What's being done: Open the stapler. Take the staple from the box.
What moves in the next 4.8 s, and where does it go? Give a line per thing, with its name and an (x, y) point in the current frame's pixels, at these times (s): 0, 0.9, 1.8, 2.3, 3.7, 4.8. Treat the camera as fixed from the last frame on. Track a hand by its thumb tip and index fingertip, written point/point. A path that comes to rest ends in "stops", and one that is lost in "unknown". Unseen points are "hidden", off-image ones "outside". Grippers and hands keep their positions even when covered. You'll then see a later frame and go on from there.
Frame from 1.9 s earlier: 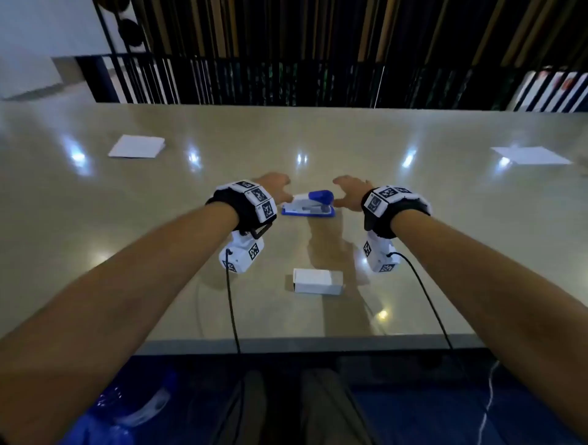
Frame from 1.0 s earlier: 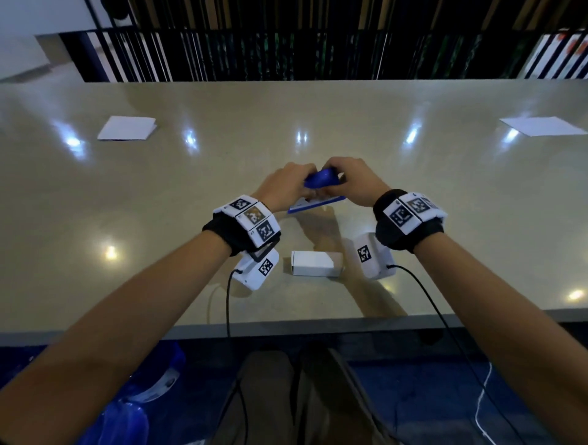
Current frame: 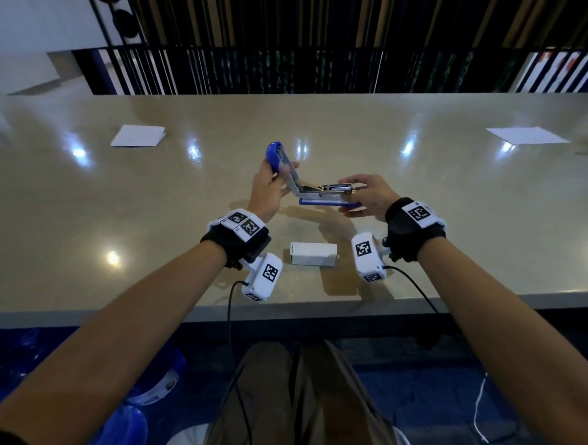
blue and white stapler: (312, 191) (311, 204) (314, 221) (306, 217) (314, 222) (314, 222)
small white staple box: (313, 254) (313, 254) (313, 254) (313, 254) (291, 190) (293, 189)
left hand: (285, 164)/(283, 157) (273, 178)/(267, 166) (282, 193)/(268, 192) (286, 199)/(286, 196) (293, 200)/(294, 184) (293, 203)/(295, 186)
right hand: (342, 199)/(339, 187) (335, 235)/(320, 202) (331, 229)/(327, 221) (314, 260)/(315, 245) (309, 185)/(309, 178) (312, 181)/(306, 176)

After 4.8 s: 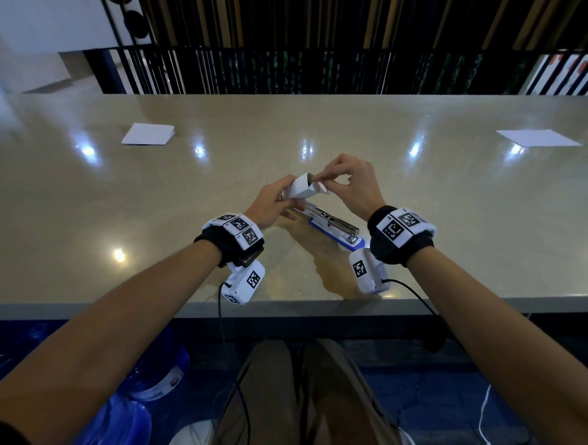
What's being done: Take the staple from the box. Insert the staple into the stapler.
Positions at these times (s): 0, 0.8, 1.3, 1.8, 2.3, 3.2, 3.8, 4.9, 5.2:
small white staple box: (301, 187) (303, 190) (303, 182) (316, 168) (306, 179) (303, 174) (298, 176) (283, 192) (255, 207)
strip of staples: hidden hidden hidden hidden (324, 173) (334, 195) (331, 185) (335, 193) (343, 201)
left hand: (301, 202)/(303, 185) (303, 204)/(310, 177) (315, 191)/(313, 173) (313, 177)/(323, 162) (317, 188)/(311, 171) (310, 172)/(310, 171) (311, 178)/(309, 171) (287, 199)/(288, 186) (259, 211)/(250, 189)
right hand: (321, 180)/(315, 175) (307, 199)/(312, 178) (316, 193)/(320, 179) (325, 183)/(319, 181) (325, 179)/(327, 173) (335, 184)/(328, 176) (329, 174)/(312, 170) (331, 195)/(325, 178) (335, 205)/(340, 186)

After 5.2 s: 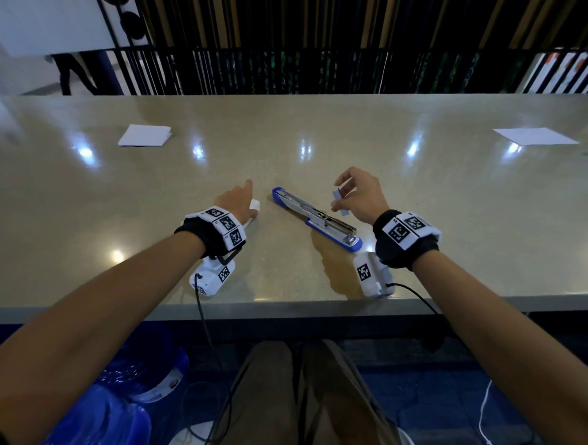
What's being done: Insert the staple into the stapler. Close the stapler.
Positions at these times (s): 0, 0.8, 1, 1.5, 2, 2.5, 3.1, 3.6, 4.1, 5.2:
small white staple box: (252, 208) (240, 210) stops
strip of staples: (340, 202) (337, 201) (337, 205) (334, 222) (335, 222) (335, 223) (335, 217) (337, 211) (334, 219) hidden
left hand: (256, 212)/(247, 190) (334, 201)/(334, 195) (335, 206)/(334, 201) (321, 223)/(330, 218) (325, 221)/(332, 217) (333, 217)/(329, 215) (331, 214)/(330, 210) (325, 229)/(331, 218) (328, 225)/(328, 218) (303, 223)/(309, 206)
right hand: (332, 206)/(337, 187) (336, 211)/(344, 200) (337, 215)/(340, 205) (343, 223)/(341, 217) (343, 222)/(343, 218) (337, 222)/(338, 220) (342, 222)/(340, 213) (339, 219)/(341, 212) (342, 219)/(340, 214) (345, 229)/(342, 222)

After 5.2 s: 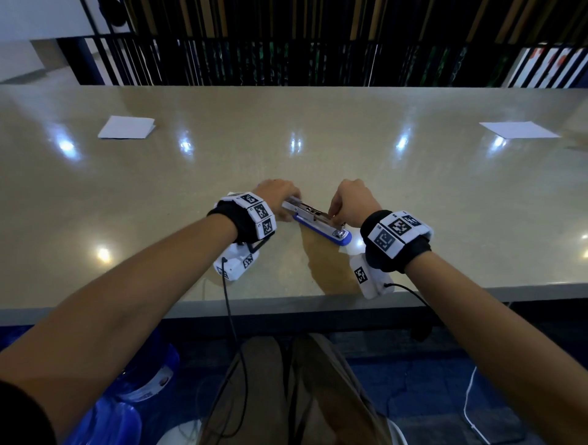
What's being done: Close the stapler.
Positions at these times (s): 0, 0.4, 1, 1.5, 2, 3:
blue and white stapler: (312, 218) (308, 215) (323, 220) (322, 221) (310, 201) (300, 179)
left hand: (292, 217)/(298, 200) (271, 188)/(271, 176) (321, 211)/(326, 203) (321, 211)/(325, 205) (296, 232)/(276, 199) (293, 226)/(272, 200)
right hand: (334, 223)/(331, 216) (334, 223)/(332, 216) (342, 219)/(338, 202) (342, 216)/(337, 207) (330, 198)/(323, 189) (316, 182)/(312, 168)

